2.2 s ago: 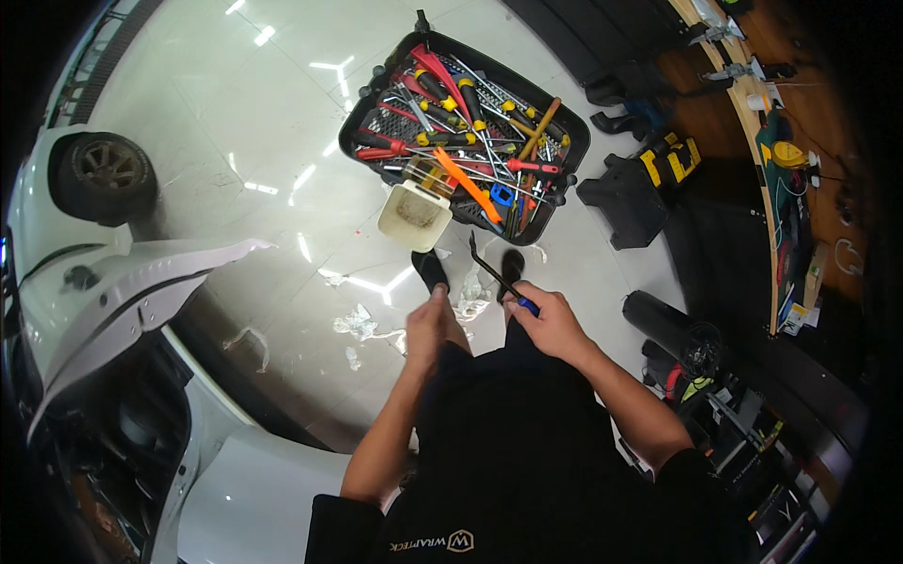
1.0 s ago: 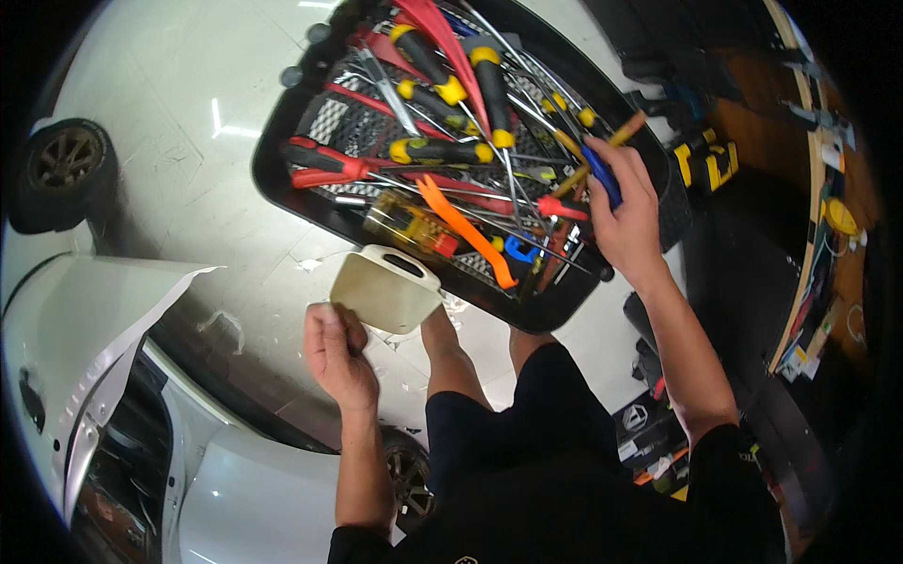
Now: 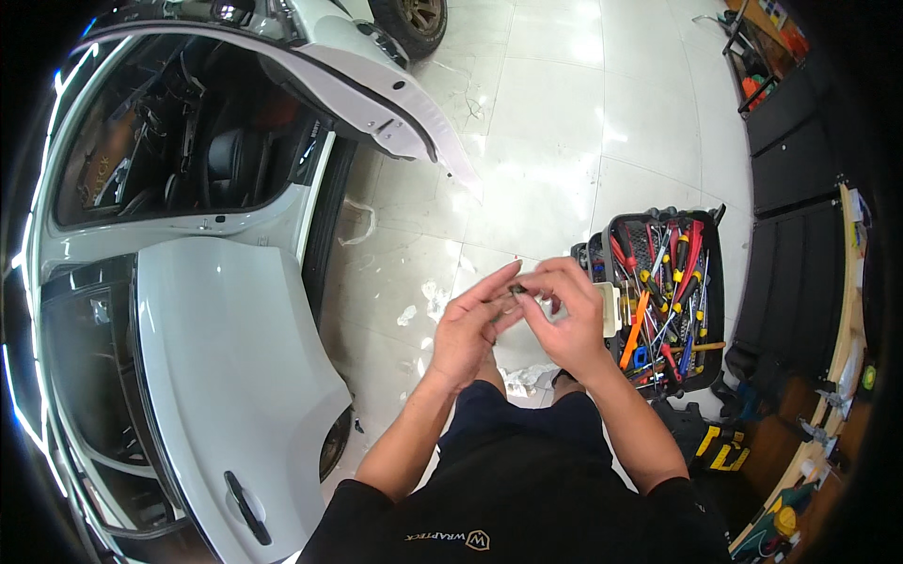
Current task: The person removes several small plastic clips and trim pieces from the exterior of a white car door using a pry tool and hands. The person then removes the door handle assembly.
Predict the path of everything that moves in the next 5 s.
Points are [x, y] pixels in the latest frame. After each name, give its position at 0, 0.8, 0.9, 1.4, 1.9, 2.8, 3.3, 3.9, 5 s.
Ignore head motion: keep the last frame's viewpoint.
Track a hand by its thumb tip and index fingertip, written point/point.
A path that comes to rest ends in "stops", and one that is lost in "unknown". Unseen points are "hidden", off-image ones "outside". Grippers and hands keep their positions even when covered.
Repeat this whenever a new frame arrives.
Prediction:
round black plastic plug: [516, 290] [424, 97] [423, 99] [413, 91] [408, 91] [424, 168] [412, 98] [411, 89] [404, 93]
left hand: [498, 303]/[515, 267] [341, 269]/[362, 249] [343, 266]/[364, 246] [343, 263]/[364, 246] [344, 275]/[364, 258] [371, 265]/[388, 254] [361, 274]/[379, 265] [362, 272]/[381, 265] [372, 275]/[391, 264]
right hand: [530, 295]/[530, 278] [416, 103]/[425, 107] [412, 103]/[421, 106] [404, 92]/[411, 96] [400, 96]/[411, 93] [429, 169]/[432, 152] [412, 105]/[427, 97] [413, 88]/[417, 98] [403, 94]/[414, 96]

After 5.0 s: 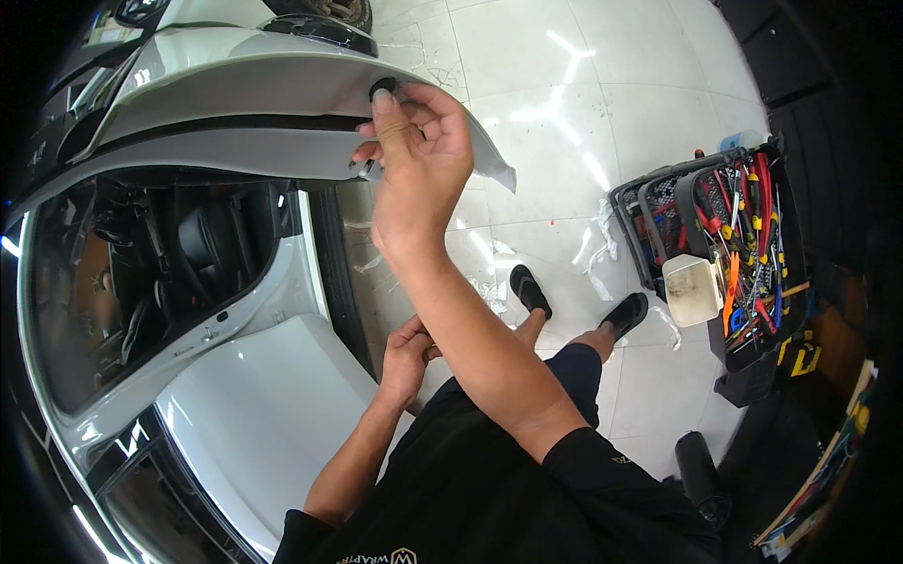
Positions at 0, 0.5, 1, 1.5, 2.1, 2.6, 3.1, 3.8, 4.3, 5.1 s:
round black plastic plug: [384, 92] [388, 84] [398, 88] [402, 91] [393, 129] [393, 281] [373, 384] [386, 350] [430, 119] [429, 155]
round black plastic plug: hidden hidden hidden hidden hidden [311, 322] [310, 425] [349, 378] [370, 354] hidden
left hand: [428, 340]/[445, 317] [432, 343]/[450, 322] [435, 340]/[454, 321] [433, 340]/[452, 319] [392, 286]/[415, 260] [348, 290]/[368, 256] [367, 397]/[332, 378] [387, 365]/[368, 349] [394, 324]/[394, 292] [355, 318]/[370, 308]
right hand: [385, 96]/[401, 90] [379, 91]/[401, 89] [388, 93]/[409, 94] [415, 95]/[416, 93] [407, 136]/[409, 129] [408, 299]/[422, 264] [391, 398]/[401, 377] [399, 355]/[401, 331] [432, 114]/[436, 122] [416, 148]/[415, 100]

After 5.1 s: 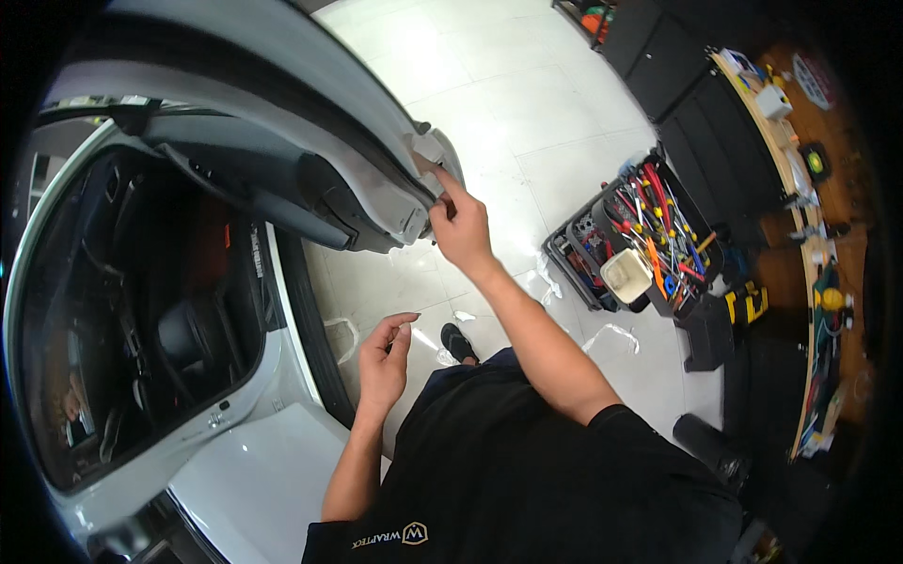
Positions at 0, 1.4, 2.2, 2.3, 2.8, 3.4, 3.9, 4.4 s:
round black plastic plug: [449, 207] [453, 164] [449, 161] [452, 162] [477, 215] [500, 305] [603, 291] hidden
left hand: [409, 329]/[417, 322] [414, 332]/[418, 325] [388, 334]/[394, 328] [386, 333]/[393, 326] [387, 322]/[396, 314] [495, 305]/[499, 302] [603, 285]/[602, 279] [623, 230]/[624, 228]
right hand: [441, 204]/[437, 174] [448, 168]/[458, 161] [451, 178]/[453, 161] [454, 177]/[456, 163] [481, 217]/[480, 213] [507, 287]/[489, 301] [608, 277]/[598, 285] [638, 199]/[634, 205]

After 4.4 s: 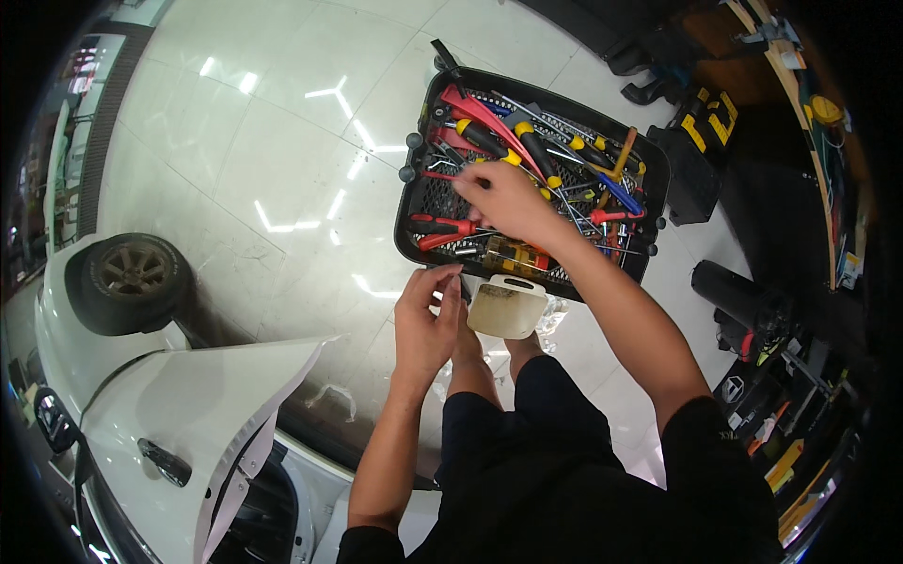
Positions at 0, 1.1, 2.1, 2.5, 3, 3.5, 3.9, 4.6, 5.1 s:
round black plastic plug: hidden [465, 177] [270, 497] [213, 469] [210, 457] [201, 452] [202, 460] hidden hidden
round black plastic plug: hidden [392, 399] hidden hidden hidden hidden hidden [375, 380] [433, 323]
left hand: [454, 283]/[457, 270] [405, 379]/[405, 365] [356, 485]/[354, 472] [354, 493]/[350, 480] [357, 494]/[353, 481] [360, 493]/[354, 481] [360, 490]/[355, 478] [393, 375]/[389, 361] [451, 313]/[440, 295]
right hand: [462, 185]/[465, 188] [484, 167]/[453, 173] [276, 502]/[275, 494] [218, 472]/[221, 470] [210, 460]/[217, 455] [203, 461]/[209, 446] [204, 465]/[210, 457] [479, 228]/[482, 207] [586, 211]/[585, 197]

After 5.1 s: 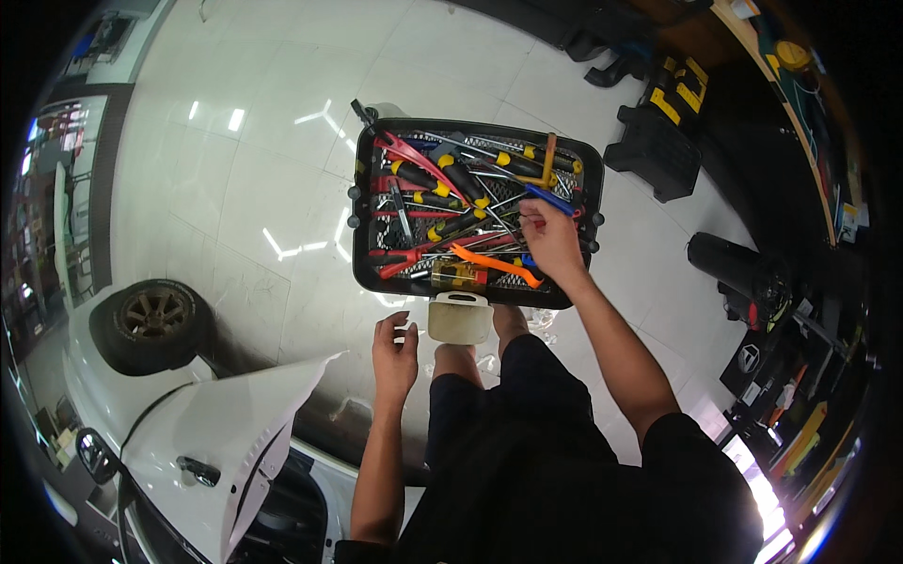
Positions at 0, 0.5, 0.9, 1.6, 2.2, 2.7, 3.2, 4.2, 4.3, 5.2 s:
left hand: [412, 325]/[403, 311] [416, 392]/[423, 393] [450, 369]/[451, 370] [606, 339]/[596, 329] [559, 426]/[559, 422] [555, 453]/[557, 446] [519, 473]/[527, 469] [437, 507]/[445, 496] [447, 501]/[454, 490] [486, 492]/[493, 484]
right hand: [523, 218]/[522, 204] [585, 341]/[585, 347] [565, 346]/[533, 353] [640, 315]/[630, 289] [589, 373]/[573, 356] [482, 471]/[472, 454] [256, 435]/[253, 422] [235, 404]/[250, 380] [240, 400]/[255, 378] [234, 427]/[234, 425]

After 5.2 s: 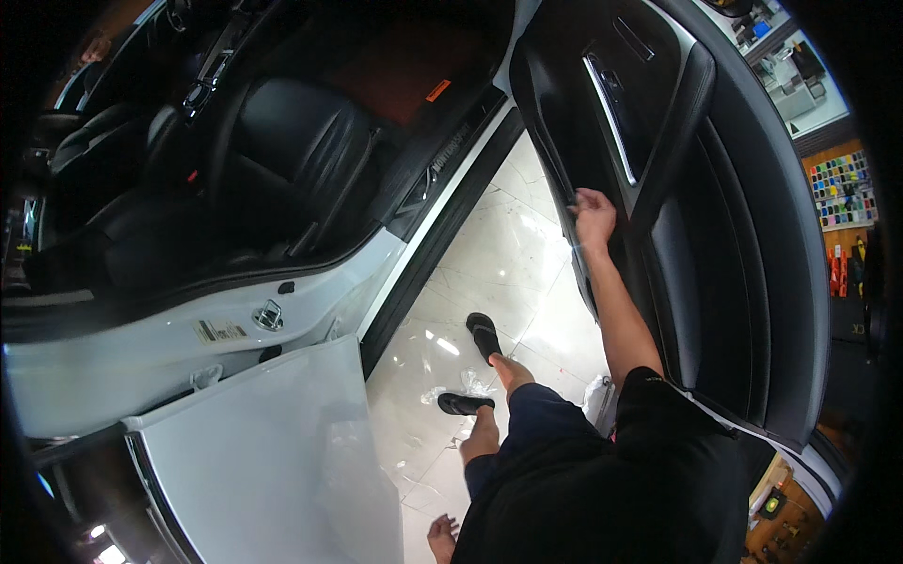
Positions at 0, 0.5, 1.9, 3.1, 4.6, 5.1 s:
round black plastic plug: hidden [452, 529] outside outside hidden hidden
white rear car door: [261, 472] [261, 472] [261, 472] outside outside outside
left hand: [443, 519]/[447, 518] [427, 544]/[431, 518] outside outside outside outside
right hand: [579, 196]/[577, 194] [469, 529]/[463, 526] outside outside outside outside

